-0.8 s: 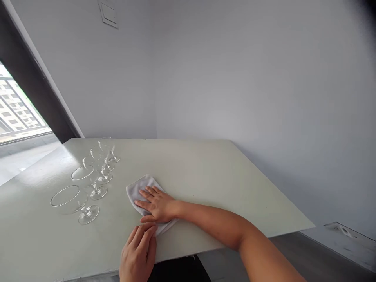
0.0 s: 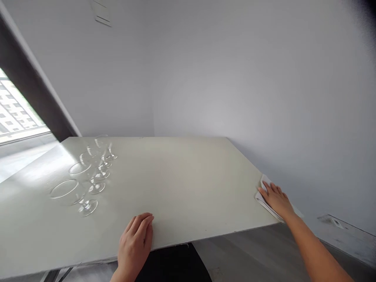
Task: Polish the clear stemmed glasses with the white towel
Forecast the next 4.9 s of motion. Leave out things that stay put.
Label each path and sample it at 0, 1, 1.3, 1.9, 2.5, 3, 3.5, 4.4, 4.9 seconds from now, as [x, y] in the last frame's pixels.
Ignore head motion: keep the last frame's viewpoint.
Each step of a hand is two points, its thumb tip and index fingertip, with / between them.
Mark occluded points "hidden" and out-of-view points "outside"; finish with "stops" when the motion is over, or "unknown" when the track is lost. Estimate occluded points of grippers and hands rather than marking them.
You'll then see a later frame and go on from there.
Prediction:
white towel: [274, 199] [140, 225] [137, 222] [180, 181] [182, 176] [213, 163] [182, 180] [176, 176] [166, 168]
clear stemmed glass: [75, 197] [75, 197] [75, 197] [77, 201] [137, 167] [150, 168] [149, 167] [160, 161] [159, 169]
left hand: [149, 225]/[154, 219] [134, 242]/[129, 236] [107, 231]/[95, 226] [88, 198]/[77, 196] [138, 174]/[132, 163] [150, 173]/[145, 165] [151, 172]/[145, 165] [164, 167]/[159, 163] [156, 168]/[154, 162]
right hand: [259, 189]/[263, 182] [137, 247]/[124, 228] [136, 241]/[121, 227] [175, 180]/[173, 172] [186, 165]/[183, 167] [204, 155]/[201, 156] [187, 162]/[185, 168] [184, 171]/[180, 169] [174, 174]/[169, 167]

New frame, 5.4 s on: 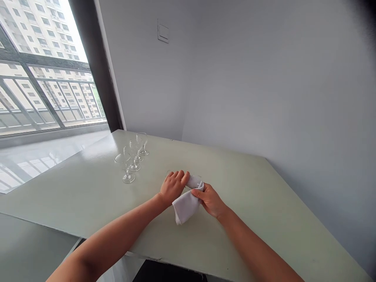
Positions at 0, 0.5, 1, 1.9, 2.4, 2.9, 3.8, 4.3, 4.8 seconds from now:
white towel: [187, 202] [200, 197] [200, 212] [211, 202] [213, 179] [203, 177] [184, 184] [188, 182] [184, 184]
clear stemmed glass: [192, 183] [195, 185] [196, 182] [204, 186] [197, 183] [193, 176] [180, 180] [172, 161] [175, 160]
left hand: [186, 183]/[189, 175] [191, 194]/[189, 190] [194, 190]/[192, 183] [197, 197]/[192, 199] [188, 188]/[181, 194] [189, 182]/[191, 176] [185, 178]/[186, 178] [171, 160]/[169, 157] [170, 158]/[176, 160]
right hand: [193, 188]/[190, 188] [201, 200]/[205, 204] [202, 196]/[201, 195] [210, 201]/[210, 202] [212, 200]/[207, 180] [212, 167]/[196, 167] [188, 186]/[182, 192] [199, 184]/[192, 174] [195, 187]/[190, 185]

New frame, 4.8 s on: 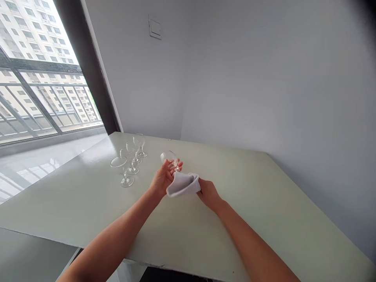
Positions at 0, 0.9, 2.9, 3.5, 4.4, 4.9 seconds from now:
white towel: [184, 185] [181, 186] [218, 206] [223, 196] [200, 203] [214, 207]
clear stemmed glass: [172, 162] [257, 160] [268, 162] stops
clear stemmed glass: [139, 145] [139, 145] [142, 146] [196, 170] [202, 187] [207, 192]
left hand: [167, 159]/[174, 161] [192, 192]/[190, 175] [155, 143]/[151, 142] [194, 175]/[190, 163] [197, 186]/[200, 177] [202, 192]/[197, 196]
right hand: [195, 188]/[190, 185] [246, 160]/[247, 159] [219, 179]/[218, 186] [230, 178]/[227, 182] [199, 196]/[196, 190] [213, 201]/[210, 199]

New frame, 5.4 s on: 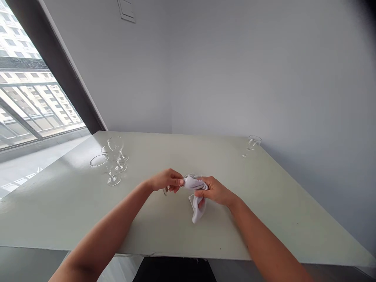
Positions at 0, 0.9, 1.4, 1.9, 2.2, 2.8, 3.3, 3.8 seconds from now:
white towel: [197, 195] [195, 187] [209, 160] [201, 177] [194, 169] [183, 196] [184, 179] [176, 203]
clear stemmed glass: [187, 183] [186, 180] [181, 167] [195, 178] [185, 167] [179, 169] [174, 169] [169, 162]
left hand: [185, 182]/[181, 188] [185, 180]/[175, 187] [177, 173]/[173, 177] [190, 182]/[191, 172] [185, 174]/[186, 159] [188, 173]/[187, 164] [180, 164]/[183, 169] [173, 160]/[162, 152]
right hand: [197, 193]/[194, 190] [194, 189]/[189, 189] [202, 173]/[199, 164] [205, 165]/[200, 170] [199, 169]/[190, 166] [191, 178]/[188, 183] [187, 189]/[181, 188] [185, 181]/[180, 185]

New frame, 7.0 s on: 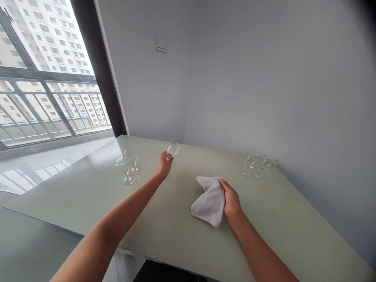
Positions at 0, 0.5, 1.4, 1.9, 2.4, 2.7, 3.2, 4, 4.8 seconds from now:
white towel: [210, 201] [195, 187] [193, 196] [191, 197] [191, 198] [187, 199] [192, 199] [200, 214] [198, 218]
clear stemmed glass: [171, 154] [182, 178] [182, 183] [180, 181] [178, 182] [181, 183] [186, 185] [187, 206] [195, 207]
left hand: [171, 158]/[171, 158] [186, 181]/[180, 169] [189, 192]/[187, 183] [188, 188]/[183, 180] [186, 188]/[183, 181] [182, 187]/[186, 181] [184, 187]/[194, 178] [189, 205]/[185, 212] [187, 202]/[194, 194]
right hand: [219, 180]/[220, 185] [197, 183]/[196, 178] [193, 204]/[184, 189] [198, 189]/[190, 184] [192, 191]/[187, 188] [188, 192]/[187, 196] [193, 184]/[192, 188] [201, 220]/[201, 221] [207, 206]/[207, 212]

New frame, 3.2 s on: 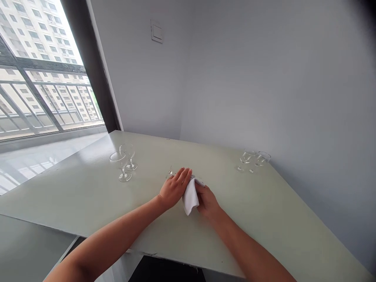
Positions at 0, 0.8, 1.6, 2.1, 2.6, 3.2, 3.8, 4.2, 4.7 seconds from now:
white towel: [191, 195] [200, 209] [198, 213] [195, 225] [199, 219] [208, 190] [200, 176] [192, 189] [201, 176]
clear stemmed glass: [187, 181] [190, 198] [197, 199] [199, 203] [198, 200] [188, 195] [191, 178] [194, 174] [178, 170]
left hand: [183, 183]/[192, 174] [189, 201]/[185, 208] [186, 198]/[193, 190] [189, 202]/[191, 196] [191, 205]/[187, 198] [182, 200]/[173, 207] [187, 185]/[189, 177] [190, 176]/[191, 171] [185, 169]/[180, 168]
right hand: [192, 180]/[191, 184] [201, 215]/[201, 216] [207, 201]/[207, 207] [202, 218]/[199, 225] [202, 213]/[201, 226] [206, 221]/[201, 196] [207, 173]/[202, 171] [195, 177]/[189, 179] [194, 184]/[192, 183]

